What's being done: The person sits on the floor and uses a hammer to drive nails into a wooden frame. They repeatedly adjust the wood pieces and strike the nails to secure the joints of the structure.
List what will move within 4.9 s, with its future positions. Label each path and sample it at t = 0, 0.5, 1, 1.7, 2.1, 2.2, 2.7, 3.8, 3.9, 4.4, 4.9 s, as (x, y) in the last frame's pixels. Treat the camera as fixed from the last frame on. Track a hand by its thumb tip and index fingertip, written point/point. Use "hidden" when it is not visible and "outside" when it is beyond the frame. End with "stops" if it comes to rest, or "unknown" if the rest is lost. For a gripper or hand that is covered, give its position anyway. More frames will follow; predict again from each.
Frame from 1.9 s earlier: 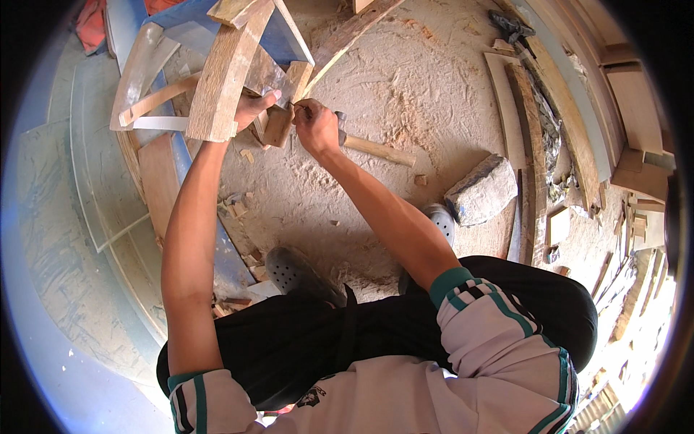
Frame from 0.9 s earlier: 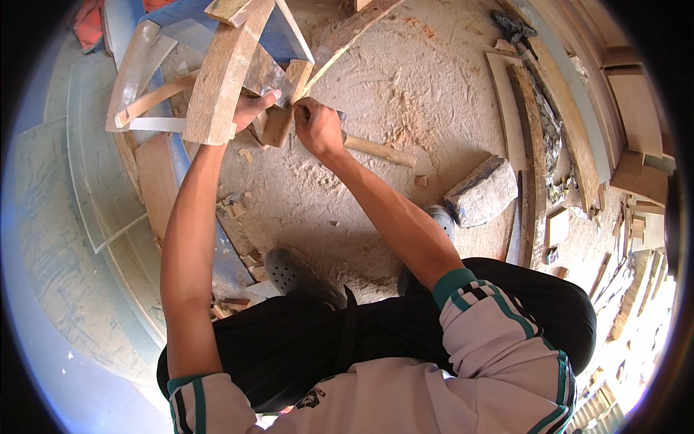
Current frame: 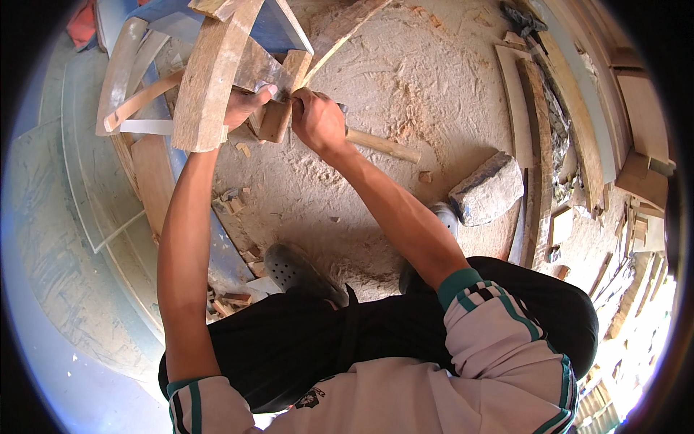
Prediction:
claw hammer with wooden handle: (371, 141) (371, 141) (371, 141) (371, 141) (371, 141) (371, 141) (371, 141) (350, 115) (341, 115) (335, 118) (333, 115)
left hand: (277, 88)/(257, 64) (279, 90)/(261, 69) (280, 92)/(260, 72) (277, 91)/(256, 71) (278, 91)/(260, 73) (280, 90)/(260, 74) (281, 90)/(255, 69) (303, 97)/(248, 83) (303, 96)/(250, 82) (299, 95)/(244, 83) (296, 94)/(247, 83)
right hand: (297, 102)/(299, 100) (294, 106)/(297, 102) (296, 105)/(299, 96) (296, 103)/(298, 100) (293, 103)/(293, 99) (292, 103)/(293, 99) (294, 105)/(300, 97) (330, 110)/(339, 130) (320, 111)/(332, 131) (311, 112)/(320, 114) (309, 110)/(318, 112)

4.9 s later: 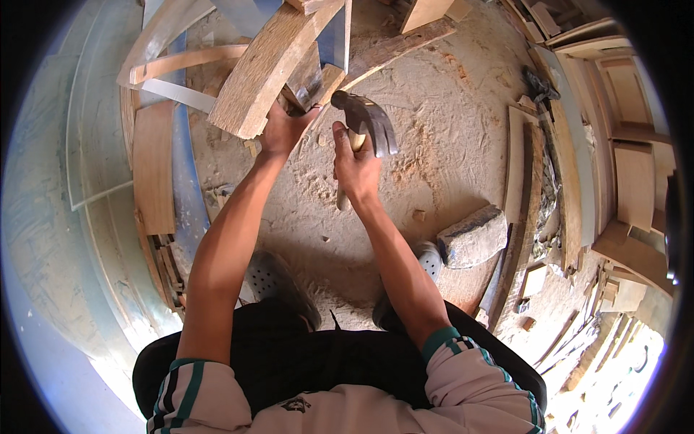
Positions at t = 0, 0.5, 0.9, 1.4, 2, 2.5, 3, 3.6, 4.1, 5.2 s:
claw hammer with wooden handle: (356, 138) (359, 141) (355, 136) (358, 137) (349, 138) (361, 144) (353, 143) (358, 138) (341, 140) (370, 129)
left hand: (324, 107)/(282, 82) (317, 97)/(302, 92) (316, 97)/(301, 90) (315, 97)/(303, 89) (311, 95)/(297, 89) (308, 96)/(291, 90) (306, 96)/(293, 93) (309, 98)/(290, 91) (305, 97)/(296, 92) (299, 98)/(286, 67)
right hand: (336, 126)/(342, 131) (339, 129)/(343, 135) (335, 123)/(339, 131) (336, 125)/(343, 121) (334, 136)/(338, 128) (344, 132)/(343, 138) (333, 130)/(332, 143) (337, 128)/(340, 130) (324, 137)/(330, 131) (349, 120)/(350, 134)

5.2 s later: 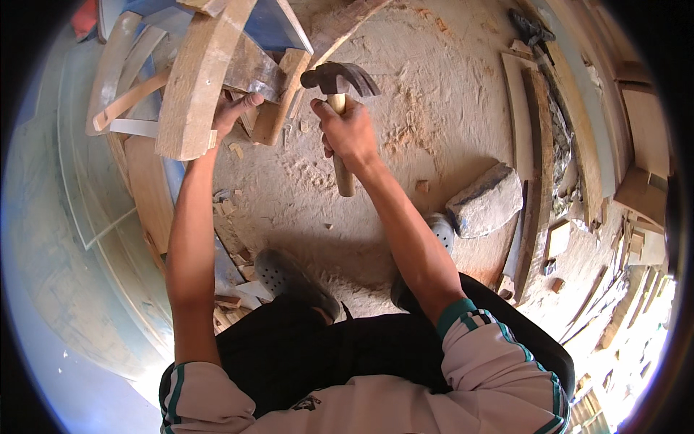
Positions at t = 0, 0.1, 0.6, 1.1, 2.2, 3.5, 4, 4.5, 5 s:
claw hammer with wooden handle: (337, 109) (333, 112) (312, 93) (309, 96) (329, 112) (324, 110) (312, 120) (324, 113) (327, 118)
left hand: (257, 96)/(241, 67) (262, 93)/(250, 63) (258, 88)/(240, 63) (263, 85)/(245, 63) (272, 88)/(242, 58) (279, 89)/(251, 59) (267, 95)/(243, 64) stops
right hand: (315, 104)/(321, 118) (312, 108)/(317, 122) (288, 85)/(294, 79) (282, 97)/(291, 87) (308, 99)/(314, 108) (296, 108)/(305, 101) (296, 121)/(308, 110) (303, 110)/(308, 91) (303, 110)/(314, 104)

